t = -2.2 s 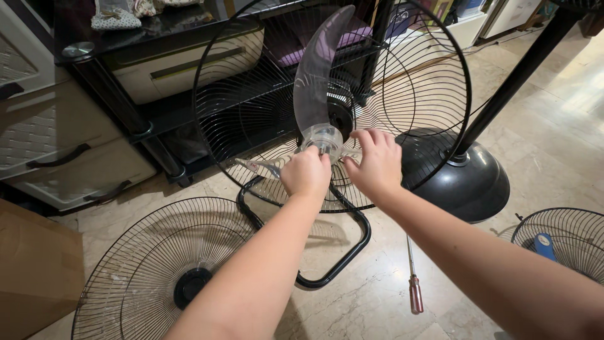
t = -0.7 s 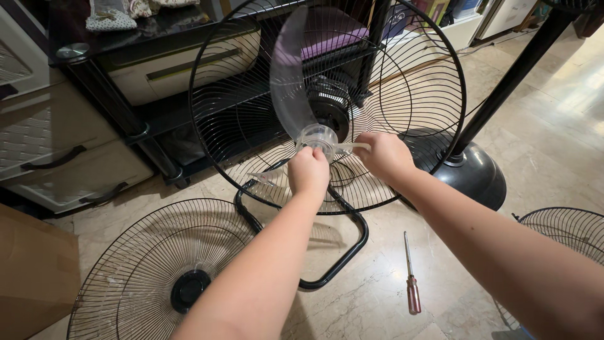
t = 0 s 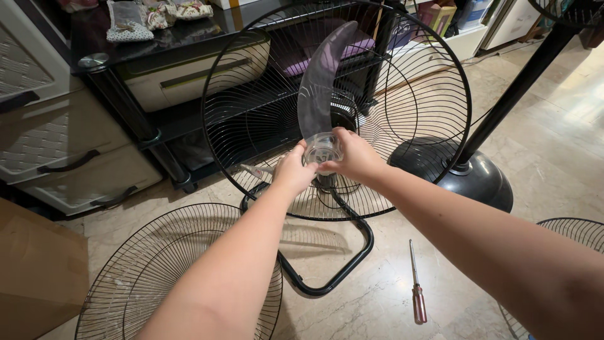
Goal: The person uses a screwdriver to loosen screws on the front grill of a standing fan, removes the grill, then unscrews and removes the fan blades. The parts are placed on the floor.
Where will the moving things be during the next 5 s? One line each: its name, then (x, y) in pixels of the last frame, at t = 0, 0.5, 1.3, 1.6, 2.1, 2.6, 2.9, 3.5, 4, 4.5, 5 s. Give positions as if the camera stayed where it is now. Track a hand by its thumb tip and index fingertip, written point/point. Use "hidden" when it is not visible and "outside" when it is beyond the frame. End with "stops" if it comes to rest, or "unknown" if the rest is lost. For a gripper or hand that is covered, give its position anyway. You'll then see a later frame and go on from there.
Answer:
left hand: (315, 165)/(303, 140) (314, 161)/(307, 142) (322, 167)/(310, 138) (323, 161)/(316, 137) (320, 160)/(312, 136) (316, 163)/(305, 134) (321, 161)/(304, 151) (329, 164)/(324, 164) (333, 168)/(325, 164) (323, 163)/(310, 171) (325, 159)/(324, 161)
right hand: (321, 171)/(334, 130) (319, 168)/(335, 141) (324, 172)/(336, 143) (324, 168)/(339, 143) (320, 168)/(339, 146) (326, 163)/(339, 146) (335, 160)/(342, 150) (339, 160)/(341, 153) (334, 159)/(342, 151) (328, 164)/(338, 144) (330, 168)/(339, 143)

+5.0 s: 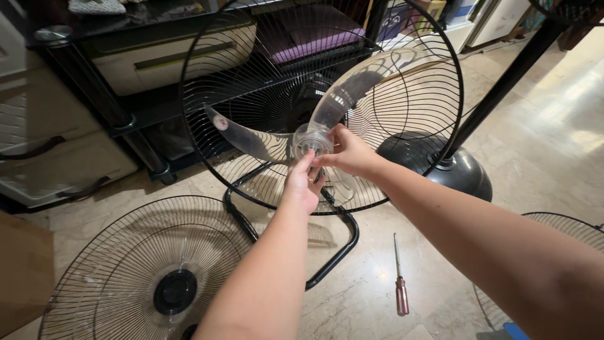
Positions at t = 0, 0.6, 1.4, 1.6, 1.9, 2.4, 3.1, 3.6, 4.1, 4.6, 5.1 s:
clear plastic fan blade: (312, 144) (312, 145) (313, 149) (313, 147) (313, 150) (303, 165) (245, 186) (197, 210) (177, 241) (167, 265) (165, 272)
left hand: (310, 152)/(309, 154) (301, 149)/(308, 152) (309, 155)/(313, 152) (307, 152)/(313, 152) (300, 157)/(311, 156) (292, 177)/(302, 175) (240, 201)/(251, 197) (194, 223)/(212, 216) (214, 253)/(203, 246) (241, 270)/(219, 262) (235, 276)/(216, 270)
right hand: (315, 161)/(325, 135) (309, 161)/(328, 142) (311, 158)/(327, 141) (311, 158)/(329, 141) (323, 161)/(327, 141) (314, 176)/(314, 151) (298, 223)/(291, 196) (293, 241)/(291, 237) (274, 253)/(271, 250) (255, 259)/(249, 258) (254, 256)/(249, 252)

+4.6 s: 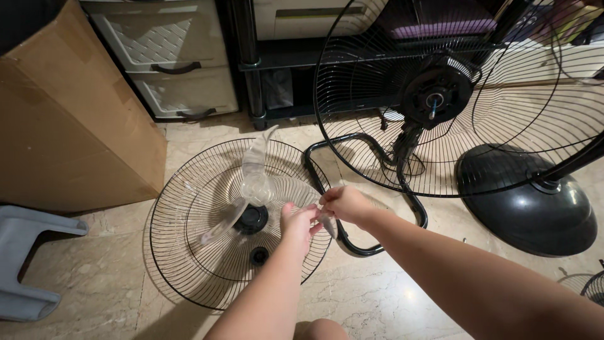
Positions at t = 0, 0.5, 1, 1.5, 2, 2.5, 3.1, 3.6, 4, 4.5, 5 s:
clear plastic fan blade: (257, 188) (247, 197) (242, 200) (246, 207) (252, 192) stops
left hand: (313, 212)/(293, 203) (302, 219)/(285, 211) (289, 221)/(275, 215) (249, 222)/(270, 232) (255, 215)/(278, 224) (321, 141)/(343, 157) (416, 112)/(411, 104) (415, 110)/(407, 116) (434, 100)/(397, 115) (439, 106)/(408, 125) (439, 108)/(406, 118)
right hand: (328, 207)/(322, 205) (328, 204)/(323, 201) (331, 190)/(324, 189) (342, 178)/(335, 186) (361, 168)/(343, 177) (416, 141)/(385, 147) (449, 119)/(420, 120) (443, 120)/(418, 123) (436, 126)/(419, 128) (445, 115)/(442, 130) (452, 115)/(442, 132)

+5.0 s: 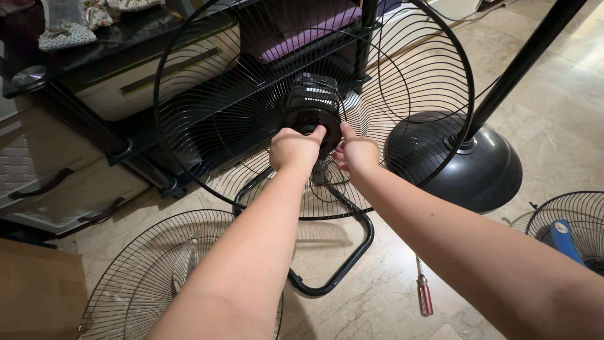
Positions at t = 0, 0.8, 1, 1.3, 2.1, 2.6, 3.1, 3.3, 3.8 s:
black wire rear fan grill: (313, 104) (313, 104) (313, 104) (303, 108) (310, 112) (308, 115) stops
left hand: (324, 129)/(300, 147) (316, 124)/(284, 122) (327, 84)/(320, 56) (299, 28)/outside (298, 23)/outside (299, 32)/outside (311, 67)/outside (285, 36)/outside outside
right hand: (344, 125)/(342, 144) (372, 112)/(374, 109) (378, 80)/(388, 56) (417, 25)/(424, 12) (450, 70)/(457, 62) (449, 80)/(449, 71) (444, 82)/(452, 68) (448, 73)/(451, 62) (409, 35)/(413, 26)

